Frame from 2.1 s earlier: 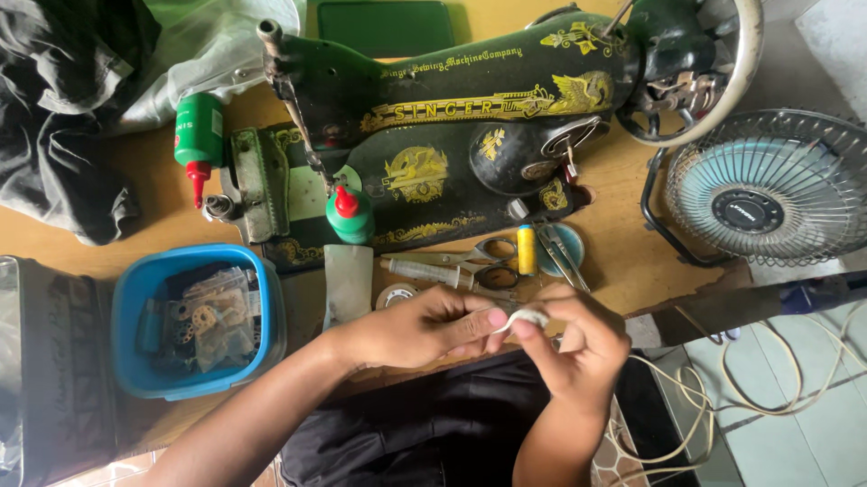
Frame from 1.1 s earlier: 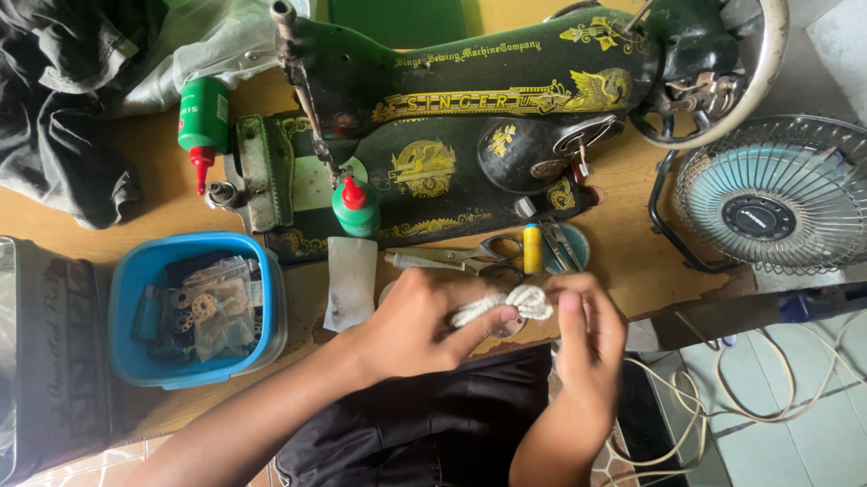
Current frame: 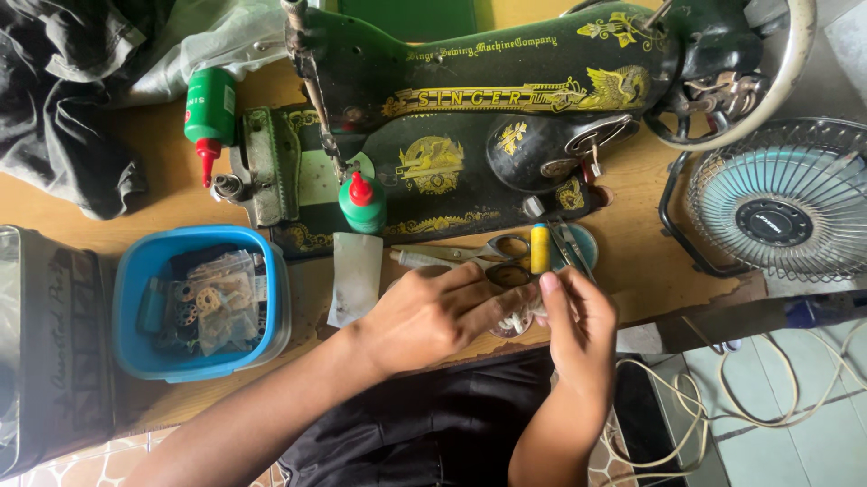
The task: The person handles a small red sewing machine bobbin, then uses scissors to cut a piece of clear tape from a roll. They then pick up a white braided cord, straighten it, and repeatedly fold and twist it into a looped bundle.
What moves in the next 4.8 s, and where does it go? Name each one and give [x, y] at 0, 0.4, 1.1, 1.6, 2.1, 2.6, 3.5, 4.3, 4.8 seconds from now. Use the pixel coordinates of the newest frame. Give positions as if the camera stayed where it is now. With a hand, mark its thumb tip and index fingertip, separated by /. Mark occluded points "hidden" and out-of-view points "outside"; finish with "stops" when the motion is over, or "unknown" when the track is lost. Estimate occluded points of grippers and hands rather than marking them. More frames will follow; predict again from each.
white braided cord: [516, 319] [511, 306] [517, 281] [508, 293] [504, 287] [521, 316] [515, 297] [537, 301] [507, 285]
left hand: [478, 317]/[525, 282] [483, 316]/[503, 274] [513, 289]/[515, 283] [513, 300]/[505, 282] [516, 301]/[506, 280] [519, 335]/[528, 294] [509, 306]/[515, 284] [516, 319]/[525, 290] [499, 289]/[511, 264]
right hand: [548, 278]/[538, 295] [537, 283]/[527, 276] [522, 293]/[549, 254] [525, 313]/[535, 282] [533, 311]/[549, 289] [539, 322]/[554, 300] [519, 330]/[554, 270] [554, 307]/[553, 283] [524, 319]/[516, 293]

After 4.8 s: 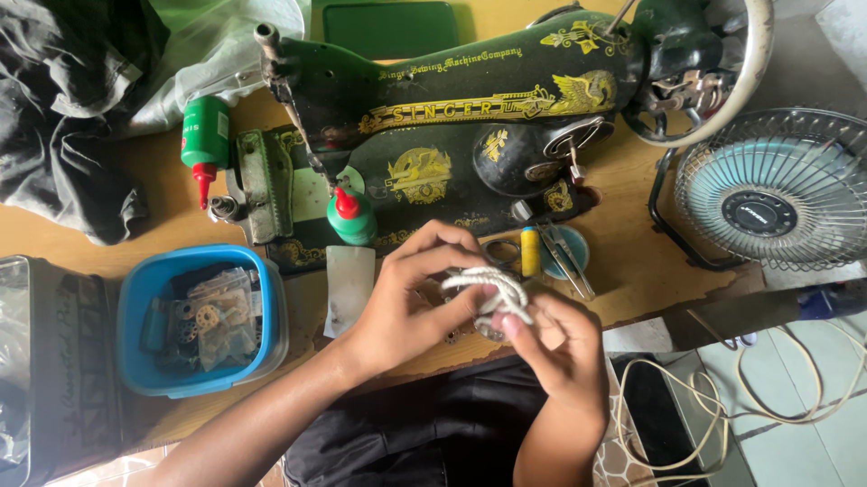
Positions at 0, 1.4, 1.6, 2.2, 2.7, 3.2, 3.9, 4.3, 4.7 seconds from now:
white braided cord: [492, 289] [533, 286] [505, 285] [520, 280] [547, 278] [544, 307] [523, 277] [501, 311] [530, 310]
left hand: [481, 293]/[491, 269] [491, 295]/[480, 304] [448, 277]/[445, 298] [426, 244]/[438, 262] [489, 305]/[490, 268] [505, 337]/[499, 314] [485, 303]/[482, 290] [491, 317]/[489, 302] [490, 300]/[496, 280]
right hand: [513, 321]/[504, 297] [580, 293]/[573, 284] [549, 288]/[548, 279] [611, 287]/[609, 282] [605, 299]/[585, 286] [572, 336]/[550, 320] [580, 272]/[593, 257] [507, 319]/[506, 283] [622, 297]/[619, 294]

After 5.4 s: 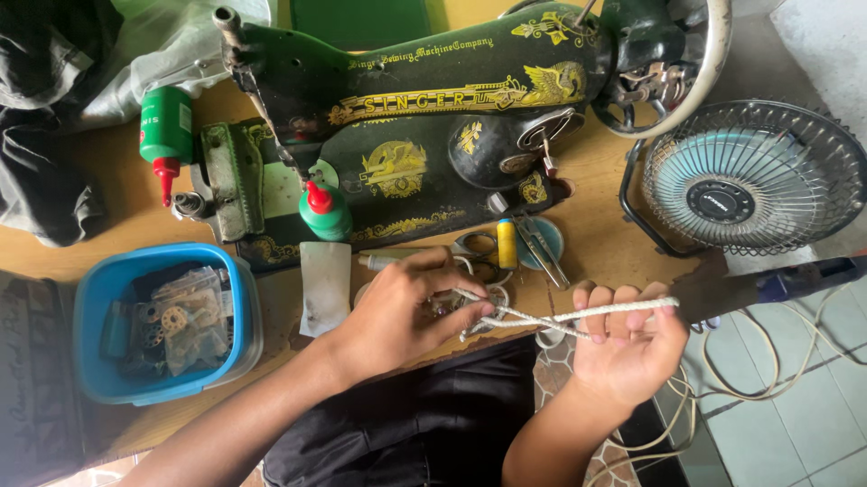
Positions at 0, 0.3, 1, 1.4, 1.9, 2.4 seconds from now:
white braided cord: [542, 318] [543, 307] [486, 305] [505, 308] [552, 303] [488, 316]
left hand: [484, 314]/[484, 294] [478, 294]/[477, 284] [475, 299]/[492, 276] [476, 312]/[493, 295] [479, 302]/[494, 284] [480, 308]/[493, 299]
right hand: [670, 304]/[640, 325] [688, 310]/[646, 330] [535, 294]/[543, 271] [567, 308]/[569, 296] [732, 307]/[704, 314] [542, 320]/[556, 285]

